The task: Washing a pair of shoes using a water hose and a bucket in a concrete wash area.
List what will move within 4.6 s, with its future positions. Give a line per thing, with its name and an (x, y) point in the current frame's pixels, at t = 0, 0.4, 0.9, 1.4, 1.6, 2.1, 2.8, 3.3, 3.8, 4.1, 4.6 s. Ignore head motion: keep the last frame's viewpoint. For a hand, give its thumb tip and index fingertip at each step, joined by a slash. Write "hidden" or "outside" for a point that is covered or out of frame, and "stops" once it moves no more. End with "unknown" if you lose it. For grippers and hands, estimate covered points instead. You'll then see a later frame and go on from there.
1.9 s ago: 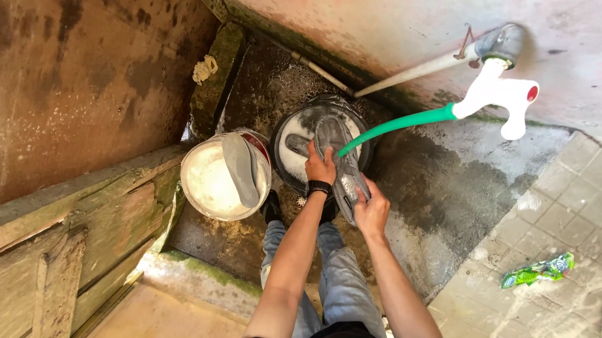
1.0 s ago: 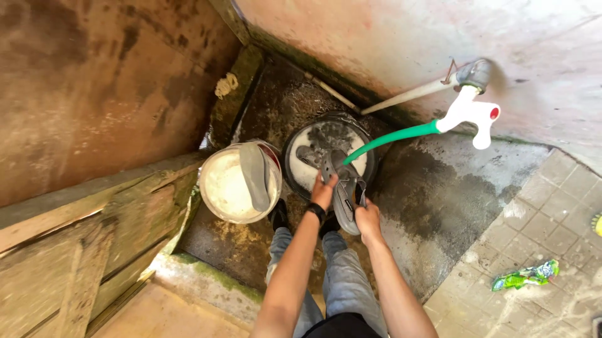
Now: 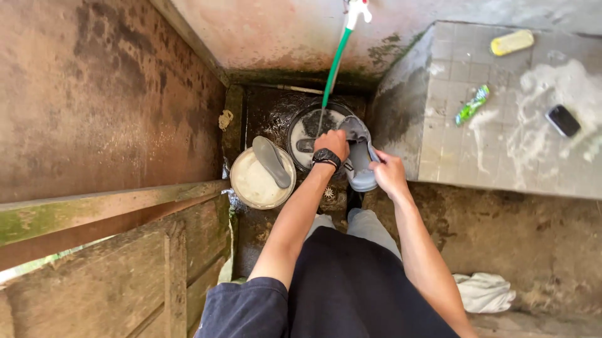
grey slip-on shoe: (358, 153) (356, 163) (350, 160) (347, 160) (346, 155) (336, 146) (332, 125) (332, 118) (329, 118) (320, 105) (323, 124)
left hand: (344, 146)/(338, 143) (352, 140)/(345, 126) (338, 122)/(332, 127) (341, 126)/(334, 128) (337, 127)/(332, 126) (331, 142)/(342, 144) (320, 138)/(335, 133) (322, 130)/(334, 123) (324, 132)/(337, 125) (320, 127)/(331, 126) (314, 128)/(326, 130)
right hand: (372, 164)/(372, 149) (372, 175)/(370, 161) (365, 170)/(365, 159) (363, 169)/(361, 161) (360, 167)/(359, 158) (347, 152)/(341, 152) (336, 135)/(339, 115) (336, 119)/(334, 105) (326, 123)/(338, 118) (318, 107)/(329, 107) (331, 136)/(339, 134)

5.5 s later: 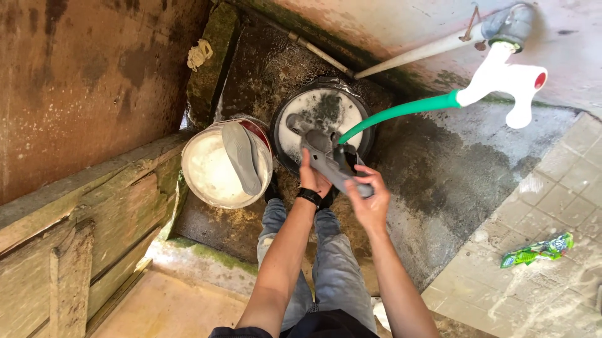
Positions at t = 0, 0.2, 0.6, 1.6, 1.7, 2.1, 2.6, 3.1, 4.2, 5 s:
grey slip-on shoe: (334, 161) (338, 166) (337, 156) (345, 154) (343, 153) (321, 143) (306, 137) (327, 141) (316, 159) (243, 147)
left hand: (305, 150)/(328, 148) (303, 142)/(320, 143) (338, 149)/(308, 133) (327, 146)/(308, 137) (336, 151)/(316, 143) (332, 161)/(306, 155) (327, 157)/(313, 155) (324, 161)/(305, 155) (309, 180)/(308, 171) (246, 197)/(229, 178)
right hand: (347, 183)/(355, 179) (375, 179)/(371, 184) (371, 175)/(362, 176) (371, 176)/(385, 171) (362, 177)/(377, 171) (349, 163)/(351, 159) (339, 145)/(344, 138) (359, 158)/(364, 153) (316, 214)/(331, 177) (260, 186)/(261, 169)

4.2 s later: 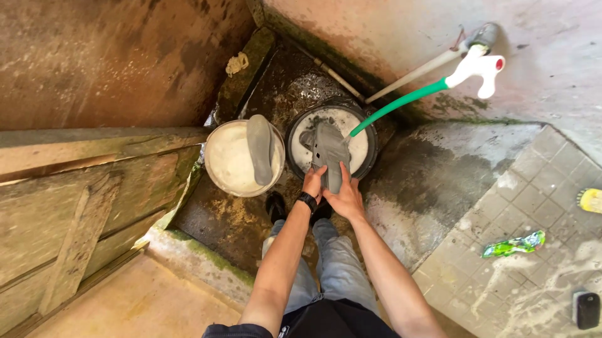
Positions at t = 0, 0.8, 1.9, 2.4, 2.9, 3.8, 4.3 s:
grey slip-on shoe: (330, 153) (266, 133) (245, 139) stops
grey slip-on shoe: (307, 139) (307, 139) (307, 139) (353, 129) (358, 145) (326, 121) (348, 116)
left hand: (322, 166)/(321, 162) (263, 172)/(253, 150) (314, 162)/(313, 160) (310, 173)/(308, 169) (310, 176)/(307, 172) (311, 122)/(298, 123) (323, 119)/(308, 127)
right hand: (325, 191)/(344, 162) (276, 166)/(280, 153) (324, 166)/(326, 160) (348, 144)/(357, 140) (365, 149)/(360, 147) (351, 125)/(352, 128) (375, 140)/(374, 140)

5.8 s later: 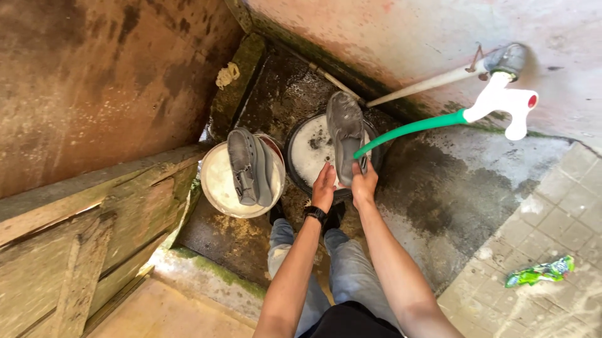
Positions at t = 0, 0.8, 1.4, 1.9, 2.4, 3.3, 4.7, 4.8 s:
grey slip-on shoe: (346, 134) (355, 181) (349, 172) (324, 136) (339, 135) (349, 135) (352, 169) (354, 161)
left hand: (332, 170)/(327, 161) (337, 156)/(325, 160) (345, 167)/(319, 156) (333, 159)/(310, 137) (344, 162)/(329, 148) (350, 157)/(338, 144) (354, 167)/(331, 150) (353, 178)/(334, 151)
right hand: (355, 164)/(356, 157) (377, 206)/(381, 192) (377, 204)/(372, 178) (340, 146)/(350, 148) (346, 164)/(347, 147) (356, 167)/(357, 173) (362, 199)/(369, 193) (357, 190)/(363, 187)

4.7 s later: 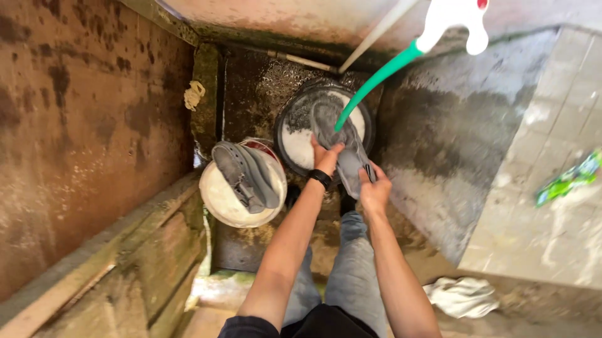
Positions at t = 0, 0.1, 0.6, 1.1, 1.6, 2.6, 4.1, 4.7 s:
grey slip-on shoe: (340, 146) (339, 137) (312, 99) (311, 105) (338, 134) (320, 150) (305, 111) (317, 133)
left hand: (341, 143)/(313, 135) (345, 154)/(316, 135) (312, 153)/(308, 133) (303, 147)/(298, 133) (318, 150)/(318, 140) (308, 124)/(307, 122) (313, 143)/(294, 124) (319, 138)/(316, 135)
right hand: (361, 171)/(366, 162) (353, 165)/(358, 159) (326, 121)/(328, 120) (319, 128)/(327, 128) (320, 154)/(343, 142) (306, 190)/(335, 153) (319, 145)/(325, 133) (328, 159)/(334, 150)

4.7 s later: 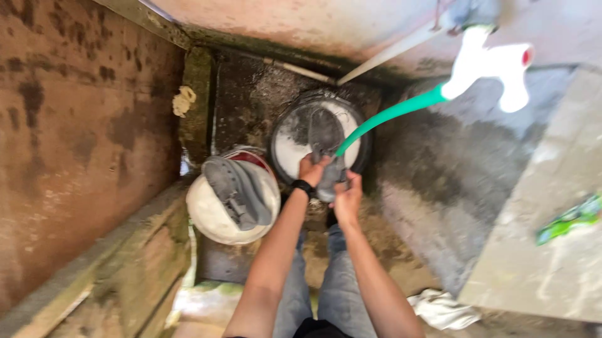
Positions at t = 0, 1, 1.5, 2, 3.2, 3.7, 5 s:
grey slip-on shoe: (326, 152) (313, 144) (317, 164) (314, 185) (379, 276) (446, 332) (454, 325)
left hand: (328, 157)/(324, 153) (318, 169)/(306, 161) (317, 184)/(315, 173) (327, 212)/(301, 200) (370, 286)/(368, 267) outside (434, 321)/(430, 291)
right hand: (339, 183)/(346, 173) (331, 166)/(337, 157) (343, 186)/(342, 166) (455, 158)/(512, 115) outside/(401, 287) outside/(469, 328) outside/(473, 322)

